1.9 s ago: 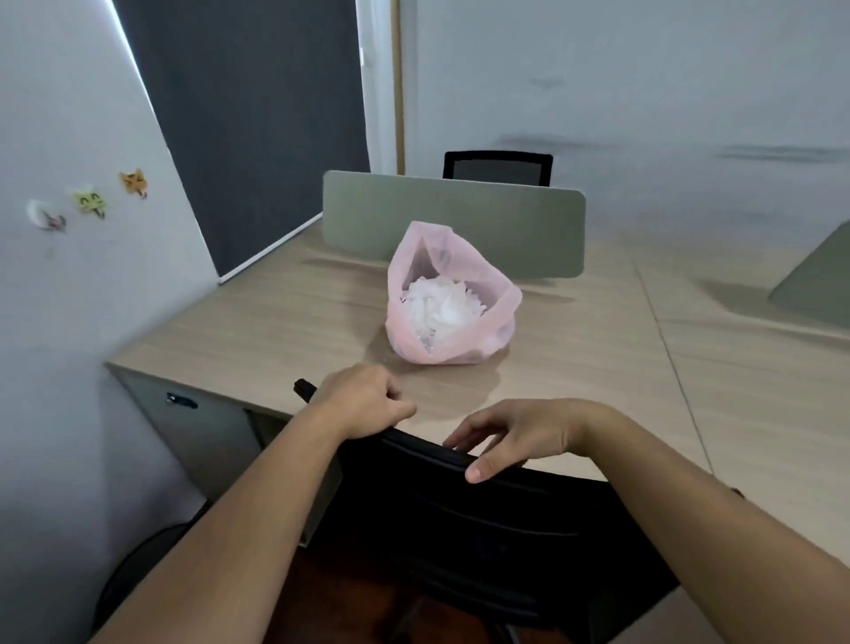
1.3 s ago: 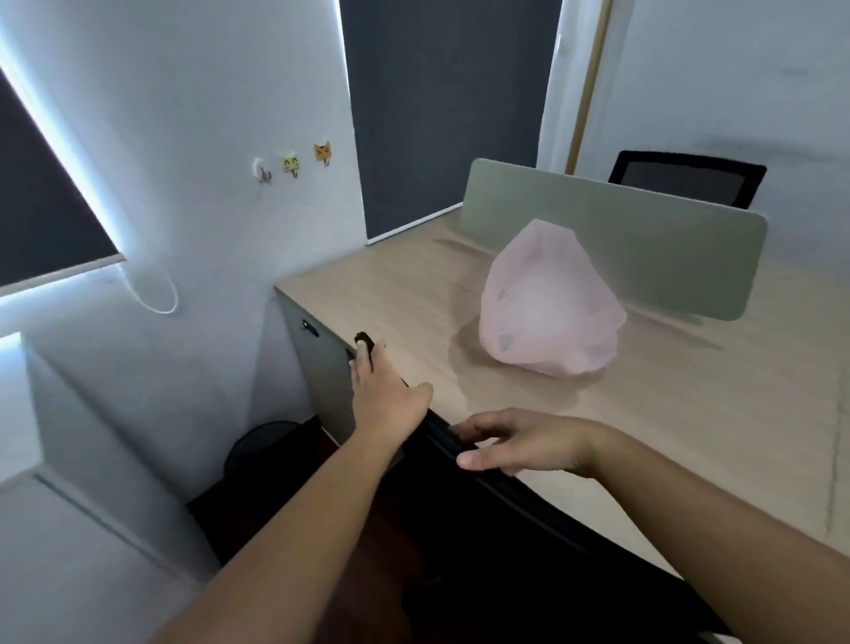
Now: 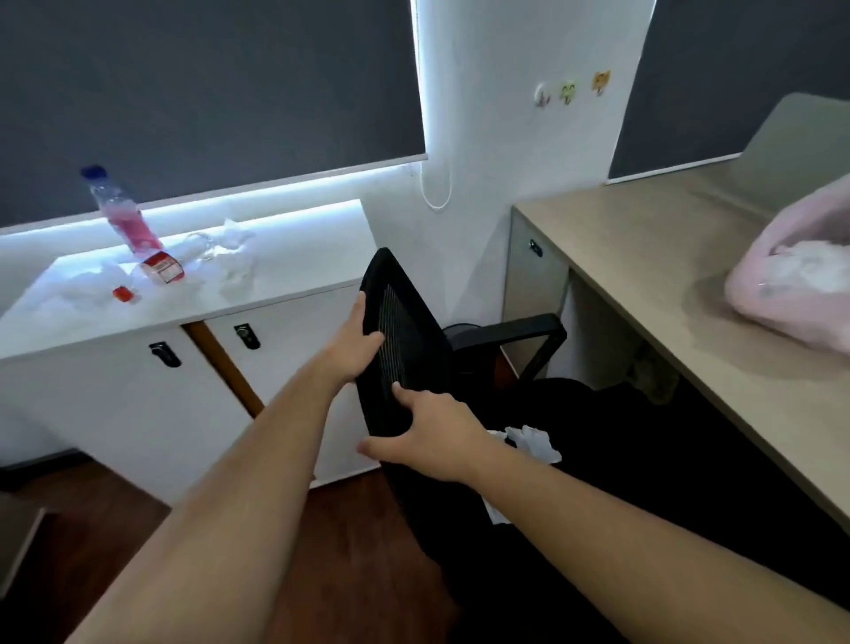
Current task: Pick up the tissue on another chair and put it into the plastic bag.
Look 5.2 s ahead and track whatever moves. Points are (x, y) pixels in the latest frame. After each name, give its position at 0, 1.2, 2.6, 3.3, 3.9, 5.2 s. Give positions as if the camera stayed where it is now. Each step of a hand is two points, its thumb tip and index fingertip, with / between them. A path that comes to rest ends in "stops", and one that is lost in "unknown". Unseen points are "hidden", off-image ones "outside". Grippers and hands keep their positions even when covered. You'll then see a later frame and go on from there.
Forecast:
black mesh office chair: (458, 425) (397, 496) (397, 496) (397, 496) (397, 496) (453, 429)
crumpled white tissues: (497, 445) (488, 446) (475, 460) (611, 225) outside hidden
crumpled white tissues: (534, 445) (534, 445) (504, 439) (631, 241) outside hidden
left hand: (377, 334)/(364, 288) (500, 468)/(490, 446) (464, 455)/(468, 457) (564, 249)/(568, 249) (815, 262)/(824, 257) (340, 354)/(334, 322)
right hand: (355, 442)/(395, 373) (556, 462)/(547, 457) (525, 447)/(529, 445) (655, 246)/(662, 248) outside (357, 431)/(377, 390)

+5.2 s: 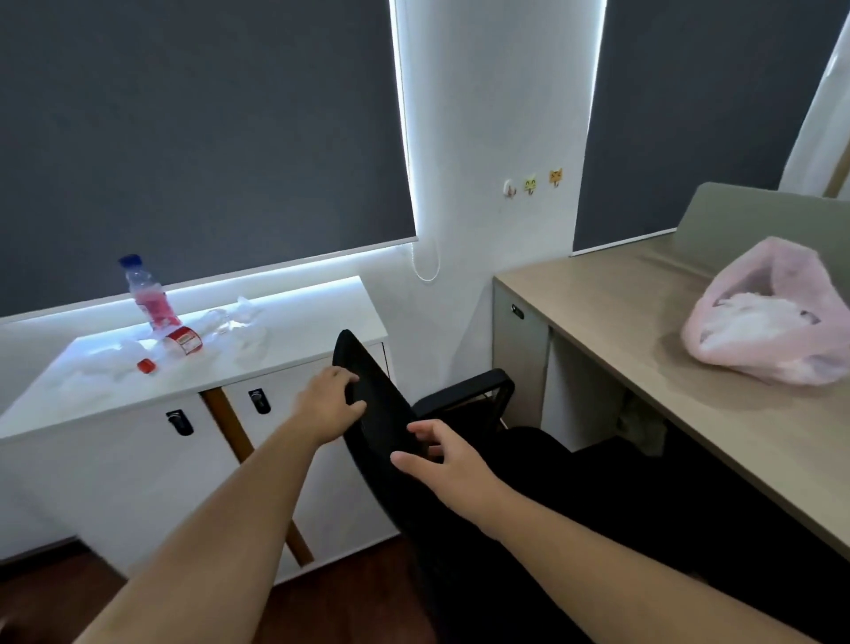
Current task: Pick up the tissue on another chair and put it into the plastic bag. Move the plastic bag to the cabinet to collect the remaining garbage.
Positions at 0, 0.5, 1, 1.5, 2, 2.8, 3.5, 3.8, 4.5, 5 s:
black mesh office chair: (458, 485) (466, 493) (546, 501) (620, 483) (646, 463) (611, 427) (562, 315) stops
pink plastic bag: (768, 316) (768, 316) (768, 316) (768, 316) (768, 316) (768, 316) (768, 316) (761, 321) (737, 211) (460, 171)
left hand: (363, 400)/(356, 374) (385, 392)/(365, 365) (500, 369)/(478, 343) (591, 337)/(563, 317) (617, 312)/(593, 298) (583, 292)/(572, 276) (726, 292)/(729, 276) (722, 321)/(717, 308) (658, 179)/(656, 158) (361, 118)/(356, 98)
right hand: (392, 453)/(403, 422) (406, 509)/(410, 448) (566, 479)/(545, 426) (680, 414)/(675, 399) (699, 374)/(690, 357) (643, 339)/(644, 331) (821, 277)/(810, 282) (795, 303)/(790, 306) outside (560, 118)/(551, 83)

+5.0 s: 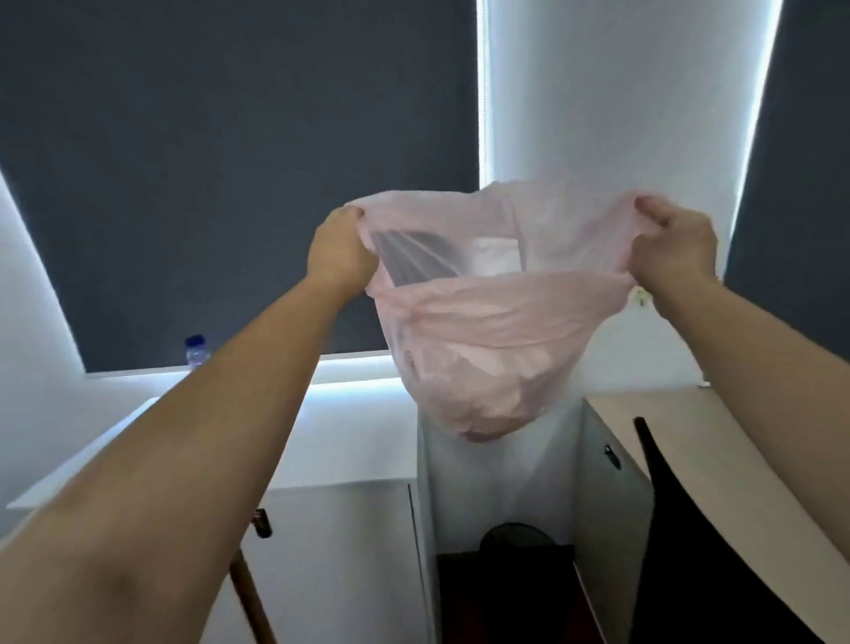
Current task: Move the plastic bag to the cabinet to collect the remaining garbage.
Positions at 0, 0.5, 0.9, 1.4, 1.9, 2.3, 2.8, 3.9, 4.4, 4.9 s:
pink plastic bag: (489, 312) (327, 372) (336, 352) (341, 369) (339, 369) (334, 373) (334, 373) (334, 373) (326, 369) (323, 368)
empty bottle with red cap and label: hidden (177, 428) (177, 428) (177, 428) (177, 428) (183, 425) (189, 423) (303, 343) (376, 383) (371, 381)
left hand: (361, 242)/(364, 216) (225, 321)/(222, 294) (266, 342)/(263, 319) (291, 359)/(291, 337) (293, 374)/(284, 342) (257, 354)/(254, 328) (190, 427)/(192, 410) (287, 352)/(286, 338) (355, 387)/(354, 380) (277, 355)/(285, 341)
right hand: (653, 249)/(641, 199) (419, 295)/(407, 267) (388, 311)/(385, 295) (393, 338)/(397, 320) (398, 344)/(400, 326) (312, 322)/(317, 312) (230, 430)/(230, 413) (341, 326)/(346, 315) (373, 342)/(376, 334) (374, 331)/(378, 325)

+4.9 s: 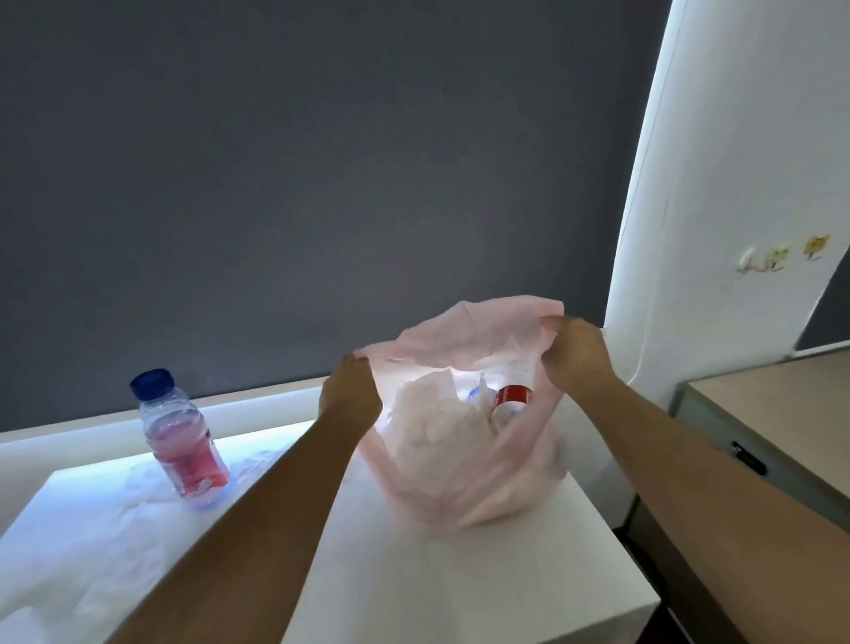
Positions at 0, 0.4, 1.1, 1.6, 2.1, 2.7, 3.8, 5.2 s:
pink plastic bag: (465, 414) (445, 424) stops
pink drink bottle with blue cap: (182, 438) (182, 438) (182, 438) (182, 438) (182, 438) (182, 438) (179, 449) (457, 393)
white tissue: (266, 602) (266, 602) (266, 602) (250, 594) (231, 496) (410, 386) hidden hidden
white tissue: hidden hidden hidden (330, 439) (278, 408) (488, 355) hidden hidden
white tissue: (259, 465) (259, 465) (259, 465) (259, 465) (259, 465) (259, 465) (242, 504) hidden
left hand: (360, 390)/(360, 361) (373, 420)/(369, 367) (263, 493)/(251, 469) (222, 622)/(228, 597) (177, 504)/(183, 504) (411, 403)/(409, 367) (196, 389)/(172, 355) (461, 445)/(458, 401)
right hand: (555, 344)/(547, 330) (536, 374)/(529, 356) (278, 418)/(265, 408) (306, 473)/(320, 447) (293, 397)/(296, 390) (506, 357)/(494, 340) (270, 500)/(265, 506) (529, 386)/(520, 367)

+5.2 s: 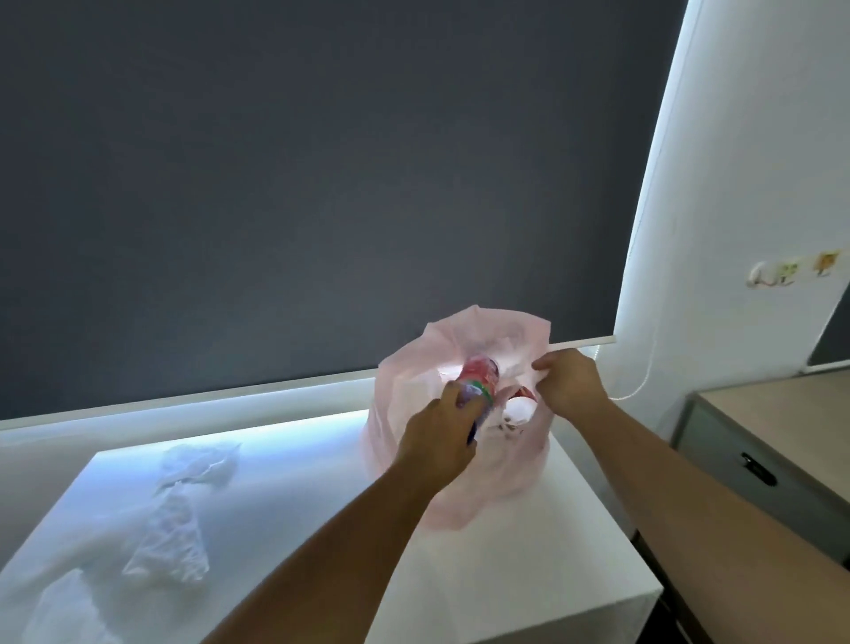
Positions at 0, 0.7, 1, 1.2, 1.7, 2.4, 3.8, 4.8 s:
white tissue: (66, 611) (66, 611) (66, 611) (64, 627) (114, 435) (433, 346) hidden hidden
white tissue: (169, 542) (169, 542) (169, 542) (144, 546) (199, 384) (502, 339) hidden hidden
white tissue: (199, 463) (199, 463) (199, 463) (199, 463) (199, 463) (199, 463) (221, 362) hidden
white tissue: (77, 547) (77, 547) (77, 547) (77, 547) (77, 547) (77, 547) (136, 392) hidden
left hand: (479, 433)/(477, 393) (330, 351)/(332, 343) (108, 496)/(80, 457) outside/(75, 591) (111, 421)/(135, 423) (432, 331)/(436, 335) (126, 398)/(142, 394) (411, 413)/(372, 389)
right hand: (543, 381)/(535, 365) (422, 320)/(419, 316) (214, 457)/(206, 445) (172, 558)/(166, 530) (255, 368)/(245, 369) (503, 326)/(493, 320) (247, 358)/(246, 358) (528, 350)/(561, 360)

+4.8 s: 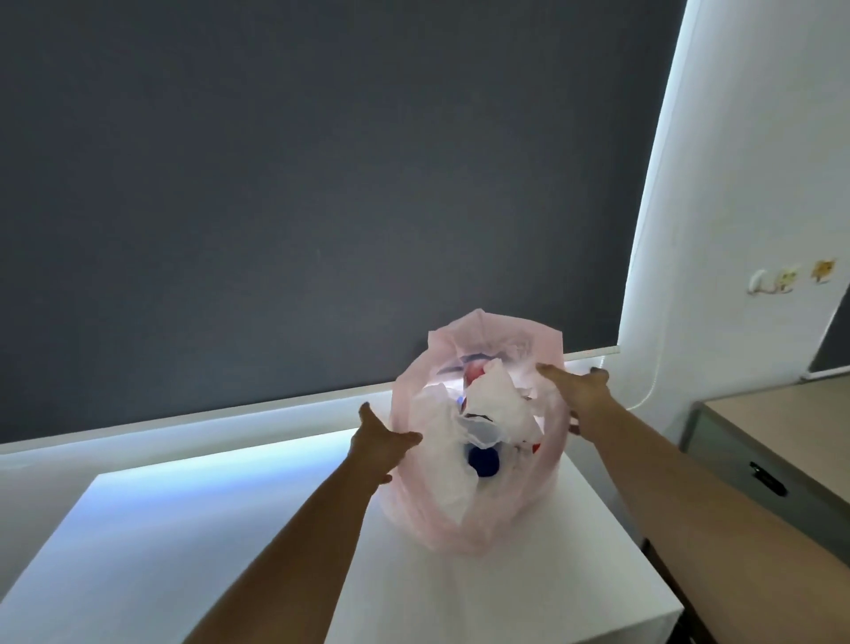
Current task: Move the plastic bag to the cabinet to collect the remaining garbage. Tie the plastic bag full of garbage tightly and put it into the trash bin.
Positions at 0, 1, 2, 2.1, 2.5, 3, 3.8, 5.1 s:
pink plastic bag: (475, 432) (346, 456) (372, 461) (366, 463) (369, 473) (384, 481) (378, 502) (371, 516)
left hand: (419, 432)/(377, 407) (152, 380)/(162, 356) (140, 344)/(148, 341) (146, 334)/(159, 334) (261, 329)/(277, 349) (282, 373)/(285, 384) (323, 377)/(300, 417) (315, 393)/(350, 392)
right hand: (535, 365)/(567, 373) (473, 318)/(477, 305) (267, 399)/(307, 309) (305, 409)/(325, 366) (289, 383)/(305, 380) (337, 429)/(333, 433) (369, 369)/(364, 378) (364, 454)/(362, 459)

